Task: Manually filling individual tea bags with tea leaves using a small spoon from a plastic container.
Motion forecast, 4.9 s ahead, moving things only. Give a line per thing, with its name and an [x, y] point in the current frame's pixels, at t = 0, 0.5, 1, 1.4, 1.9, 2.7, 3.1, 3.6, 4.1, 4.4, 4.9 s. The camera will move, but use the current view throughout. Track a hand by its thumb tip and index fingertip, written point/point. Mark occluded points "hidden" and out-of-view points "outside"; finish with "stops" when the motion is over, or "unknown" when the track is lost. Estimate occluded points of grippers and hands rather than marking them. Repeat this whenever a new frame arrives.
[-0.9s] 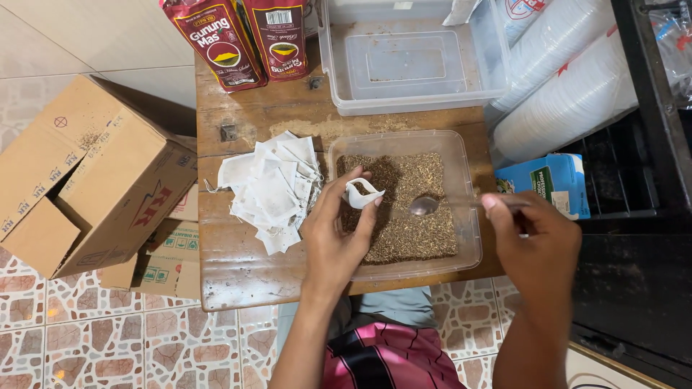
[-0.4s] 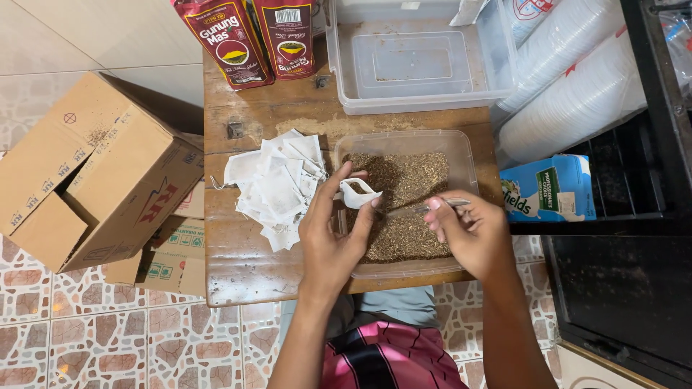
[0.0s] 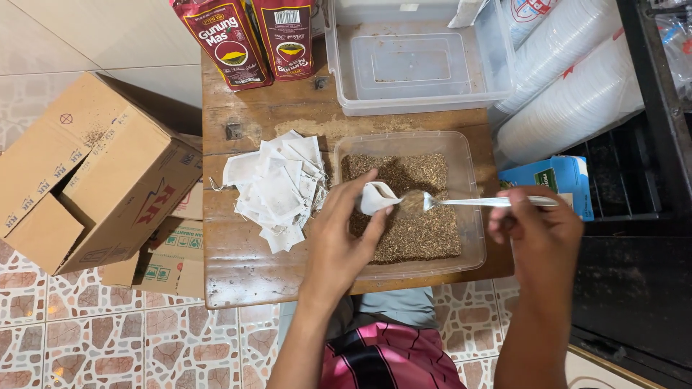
small metal spoon: [478, 201] [495, 196] [492, 200] [491, 201] [496, 201] [444, 233] [417, 242] stops
white paper tea bag: [377, 198] [396, 205] [398, 206] [397, 205] [396, 206] [390, 216] [399, 221] [403, 221] [410, 226] stops
left hand: [387, 211]/[375, 172] [405, 221]/[395, 178] [405, 223]/[398, 181] [405, 224]/[398, 180] [405, 224]/[397, 180] [403, 228]/[385, 204] [412, 239]/[397, 209] [402, 226]/[402, 215] [400, 222]/[405, 223] [401, 216]/[404, 214] [402, 217]/[405, 213]
right hand: [511, 194]/[502, 198] [541, 185]/[528, 195] [528, 190]/[514, 197] [527, 193]/[513, 201] [536, 191]/[525, 200] [489, 241]/[489, 242] [431, 246]/[440, 220] [417, 229]/[414, 210] [418, 226]/[414, 221] [420, 221]/[415, 217] [420, 211]/[410, 218]

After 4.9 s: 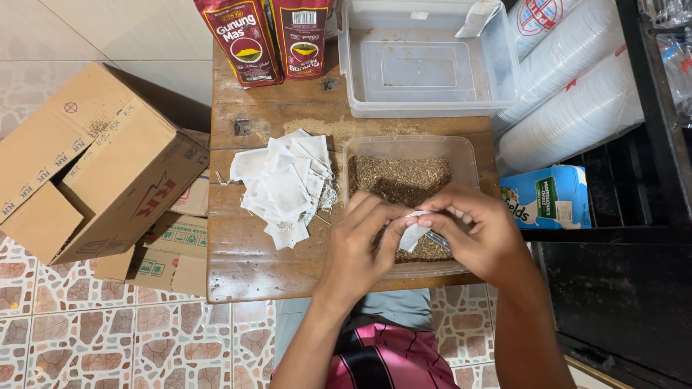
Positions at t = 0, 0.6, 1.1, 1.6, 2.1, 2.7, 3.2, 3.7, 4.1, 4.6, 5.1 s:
white paper tea bag: [414, 229] [417, 232] [415, 230] [409, 229] [414, 219] [445, 200] [444, 197] [445, 224] [446, 230] [422, 228] [421, 216]
left hand: [408, 219]/[411, 215] [416, 258]/[420, 221] [421, 257]/[421, 228] [411, 217]/[412, 205] [410, 217]/[415, 211] [333, 192]/[350, 186] [343, 195]/[361, 185] [361, 203]/[378, 189] [376, 211]/[388, 191] [426, 253]/[428, 212] [426, 236]/[417, 203]
right hand: [425, 214]/[416, 220] [434, 212]/[434, 221] [432, 204]/[430, 209] [423, 216]/[423, 209] [425, 220]/[424, 199] [480, 211]/[477, 199] [470, 188]/[474, 188] [461, 202]/[466, 201] [451, 201]/[454, 201] [441, 221]/[439, 222] [442, 209]/[438, 203]

